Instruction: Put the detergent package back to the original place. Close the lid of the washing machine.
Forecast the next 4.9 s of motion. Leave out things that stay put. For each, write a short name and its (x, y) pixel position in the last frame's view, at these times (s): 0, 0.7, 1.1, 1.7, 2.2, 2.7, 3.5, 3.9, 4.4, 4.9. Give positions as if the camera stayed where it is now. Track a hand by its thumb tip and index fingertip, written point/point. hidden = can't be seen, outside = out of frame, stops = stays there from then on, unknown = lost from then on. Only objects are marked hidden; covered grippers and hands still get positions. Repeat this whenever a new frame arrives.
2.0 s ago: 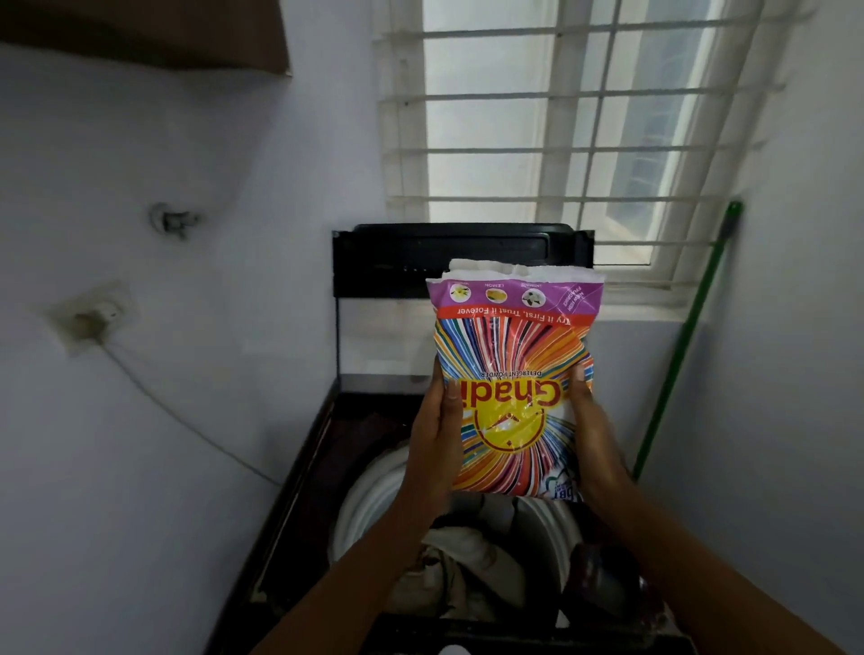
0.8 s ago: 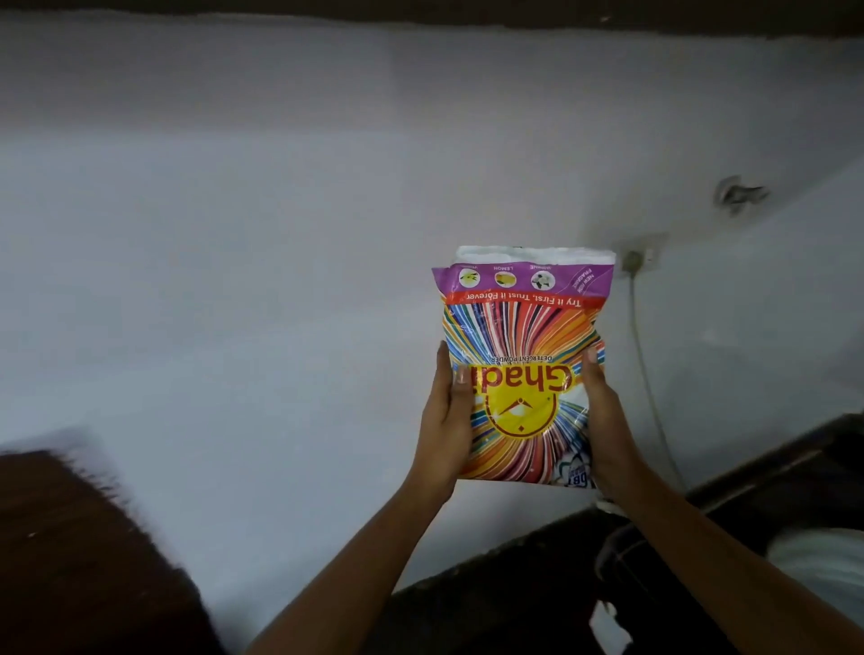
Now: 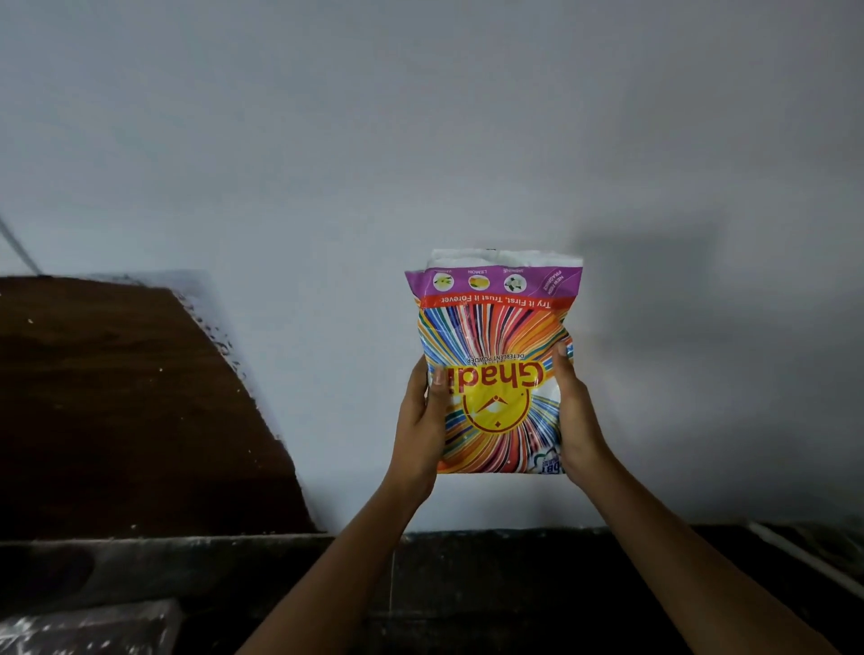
colorful Ghadi detergent packet: (495, 365) (462, 498) (457, 534) (457, 540) (458, 536) (470, 522) (470, 522) hidden hidden hidden
left hand: (443, 372)/(451, 353) (435, 507)/(434, 486) (435, 524)/(442, 525) (433, 532)/(441, 530) (437, 520)/(437, 514) (464, 517)/(452, 488) (498, 363)/(478, 330) (605, 266)/(575, 211) outside unknown
right hand: (551, 342)/(517, 347) (491, 487)/(474, 487) (478, 517)/(468, 519) (473, 524)/(465, 528) (477, 521)/(473, 516) (474, 507)/(475, 486) (535, 364)/(555, 331) (659, 269)/(704, 219) outside unknown

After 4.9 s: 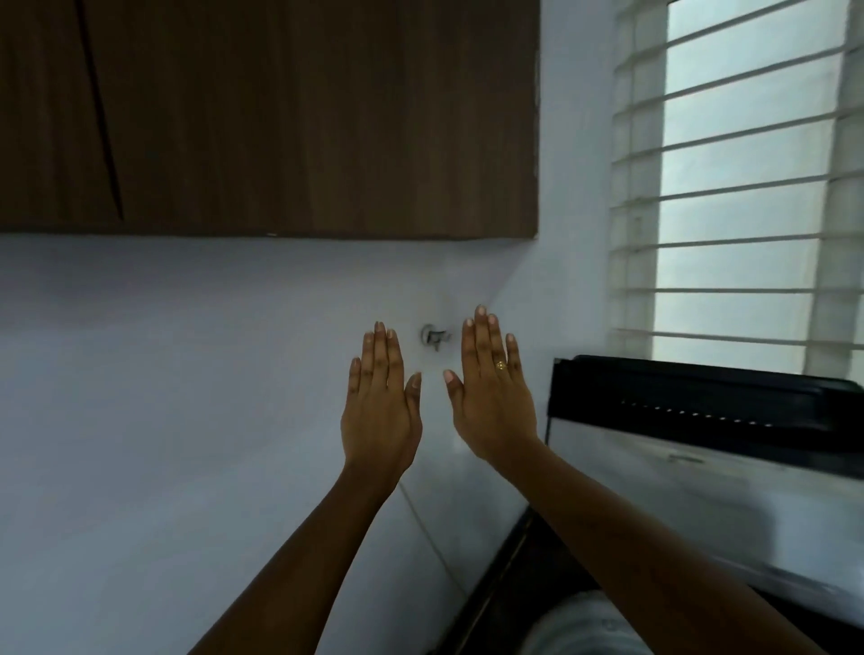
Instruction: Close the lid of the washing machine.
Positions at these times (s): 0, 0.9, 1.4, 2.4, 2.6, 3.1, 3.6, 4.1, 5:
black-framed glass washing machine lid: (709, 473) (709, 473) (709, 473) (709, 473) (709, 473) (690, 460) (690, 458) (687, 477) (685, 566)
left hand: (418, 376)/(384, 332) (659, 334)/(627, 294) (673, 346)/(650, 311) (684, 366)/(668, 346) (680, 366)/(663, 357) (670, 372)/(661, 358) (667, 374)/(654, 358) (656, 406)/(643, 389) (624, 569)/(631, 534)
right hand: (452, 371)/(476, 325) (787, 321)/(835, 269) (766, 346)/(813, 300) (722, 362)/(746, 349) (715, 361)/(735, 358) (718, 380)/(730, 370) (729, 378)/(735, 375) (739, 415)/(742, 403) (768, 635)/(744, 571)

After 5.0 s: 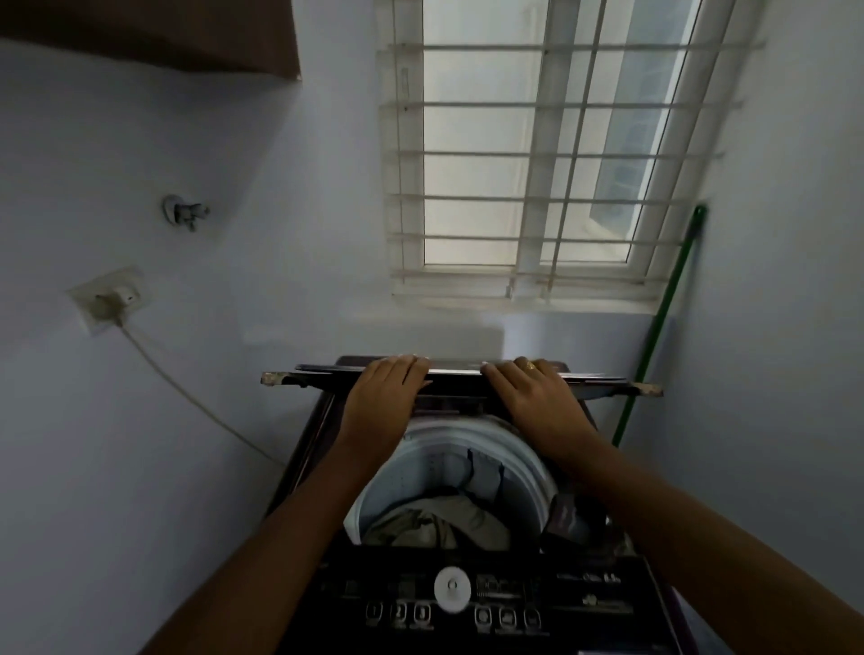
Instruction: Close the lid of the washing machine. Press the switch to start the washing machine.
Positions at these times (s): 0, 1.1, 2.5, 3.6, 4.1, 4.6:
black-framed glass washing machine lid: (456, 377) (454, 439) (453, 454) (465, 457) stops
left hand: (416, 393)/(419, 364) (411, 528)/(416, 497) (420, 551)/(421, 513) (400, 433)/(378, 407) (366, 347)/(344, 321) (279, 305)/(252, 280)
right hand: (505, 401)/(493, 364) (503, 532)/(481, 507) (492, 536)/(492, 508) (446, 444)/(454, 410) (405, 345)/(417, 311) (323, 293)/(338, 267)

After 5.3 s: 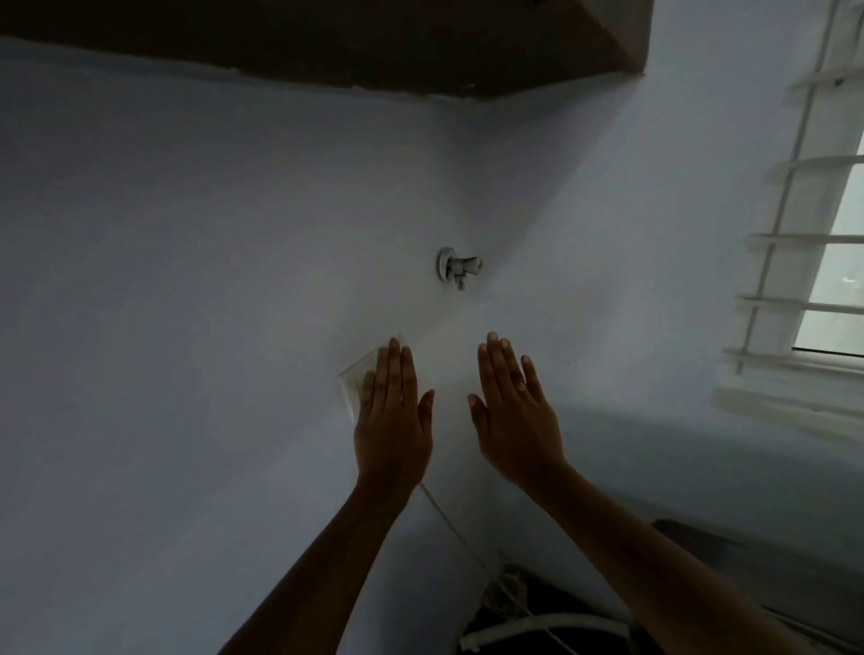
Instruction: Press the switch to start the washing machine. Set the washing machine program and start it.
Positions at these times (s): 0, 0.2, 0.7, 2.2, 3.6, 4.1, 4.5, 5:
left hand: (430, 392)/(401, 355) (406, 381)/(379, 352) (384, 400)/(371, 362) (352, 409)/(365, 378) (539, 385)/(510, 344) (711, 411)/(657, 360) outside/(828, 452) outside
right hand: (472, 394)/(488, 347) (436, 391)/(451, 350) (400, 390)/(413, 367) (395, 416)/(396, 377) (586, 377)/(600, 344) (809, 417)/(824, 365) outside outside

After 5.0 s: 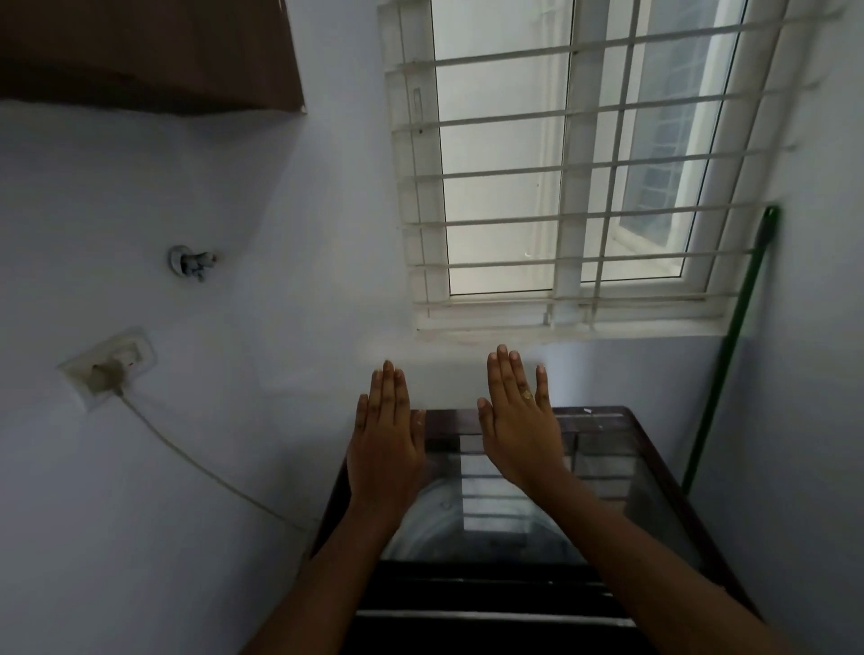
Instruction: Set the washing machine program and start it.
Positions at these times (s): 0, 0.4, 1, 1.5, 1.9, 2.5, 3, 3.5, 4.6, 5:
left hand: (415, 406)/(392, 374) (407, 474)/(384, 438) (405, 626)/(378, 564) outside outside outside stops
right hand: (482, 396)/(498, 357) (479, 456)/(496, 407) (480, 581)/(501, 516) outside/(512, 619) outside outside outside outside outside outside

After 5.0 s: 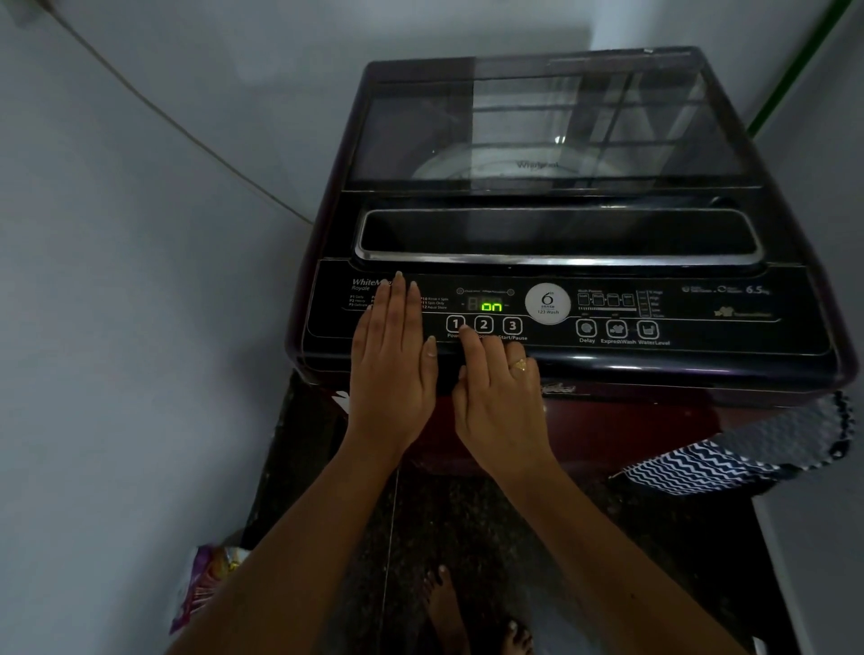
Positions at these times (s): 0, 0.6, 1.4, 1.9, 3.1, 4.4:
right hand: (464, 368)/(470, 328) (468, 371)/(475, 315) (471, 370)/(493, 324) stops

